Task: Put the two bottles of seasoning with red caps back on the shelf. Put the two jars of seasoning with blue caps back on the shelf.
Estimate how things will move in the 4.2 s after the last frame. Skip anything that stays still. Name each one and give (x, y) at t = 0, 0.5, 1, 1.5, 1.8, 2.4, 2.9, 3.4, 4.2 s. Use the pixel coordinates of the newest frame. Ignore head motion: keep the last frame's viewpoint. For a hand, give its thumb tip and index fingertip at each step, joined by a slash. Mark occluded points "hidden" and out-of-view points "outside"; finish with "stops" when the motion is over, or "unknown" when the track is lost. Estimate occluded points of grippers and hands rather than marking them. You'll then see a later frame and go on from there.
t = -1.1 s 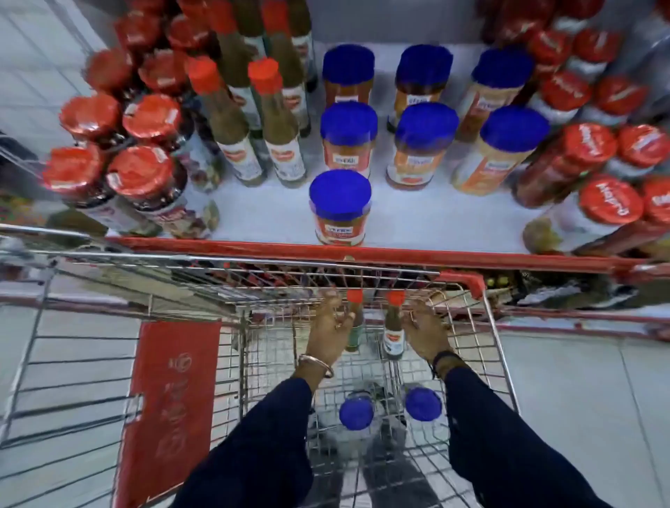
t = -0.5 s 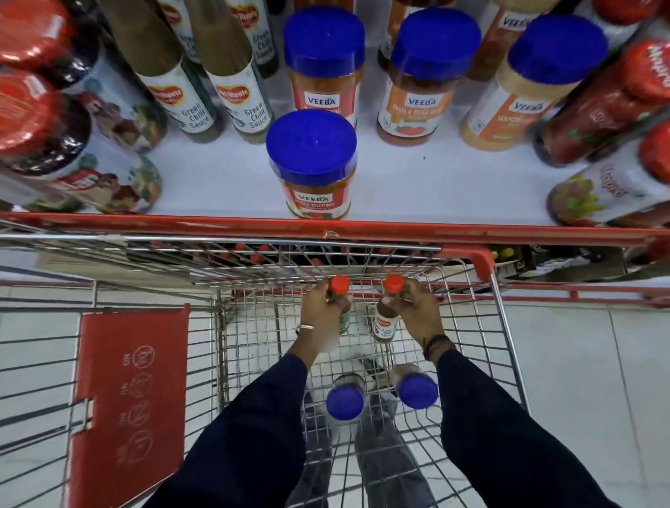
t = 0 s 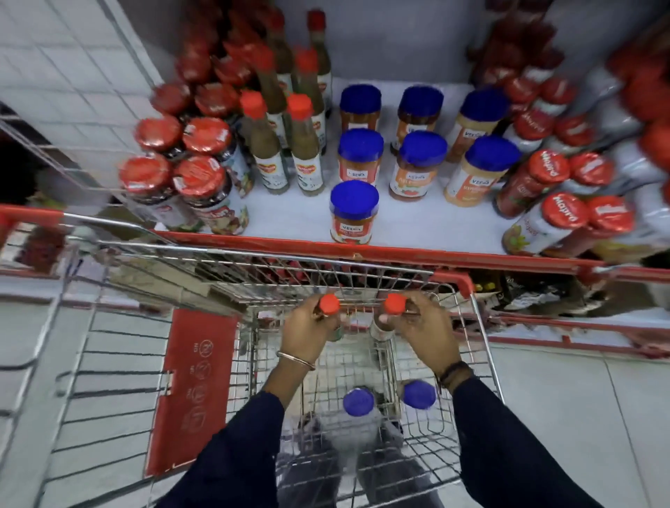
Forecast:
red-capped green sauce bottle: (332, 317) (247, 224) (258, 192) stops
red-capped green sauce bottle: (386, 318) (324, 227) (301, 194) stops
blue-capped jar with green label: (359, 400) (359, 400) (359, 400) (359, 400) (359, 400) (367, 398) (378, 373) (438, 252) (437, 216)
blue-capped jar with orange label: (416, 393) (416, 393) (416, 393) (416, 393) (416, 393) (410, 394) (427, 367) (522, 253) (489, 219)
left hand: (341, 314)/(331, 301) (260, 189)/(231, 191) (273, 171)/(243, 170) (246, 188)/(228, 161) (319, 299)/(317, 281) (371, 424)/(362, 382) (375, 392)/(367, 354) (447, 271)/(438, 213) (434, 227)/(441, 183)
right hand: (383, 318)/(388, 299) (312, 208)/(328, 182) (281, 178)/(302, 163) (291, 189)/(303, 165) (362, 290)/(367, 266) (421, 417)/(409, 380) (441, 387)/(432, 359) (515, 283)/(520, 226) (493, 226)/(490, 194)

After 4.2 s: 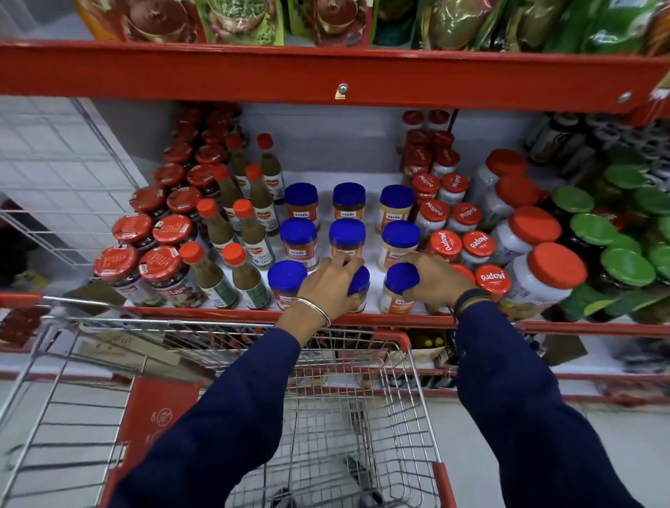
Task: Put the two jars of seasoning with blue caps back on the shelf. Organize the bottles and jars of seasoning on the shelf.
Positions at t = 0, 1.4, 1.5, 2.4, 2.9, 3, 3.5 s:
blue-capped jar with green label: (357, 287) (343, 287) stops
left hand: (356, 296)/(359, 260) (203, 267)/(197, 238) (204, 265)/(195, 237) (205, 273)/(187, 247) (311, 309)/(315, 292) (301, 297)/(318, 288) (314, 287)/(326, 287)
right hand: (397, 295)/(396, 268) (232, 270)/(234, 250) (233, 269)/(235, 249) (225, 278)/(239, 255) (356, 306)/(361, 283) (364, 299)/(359, 278) (367, 295)/(365, 280)

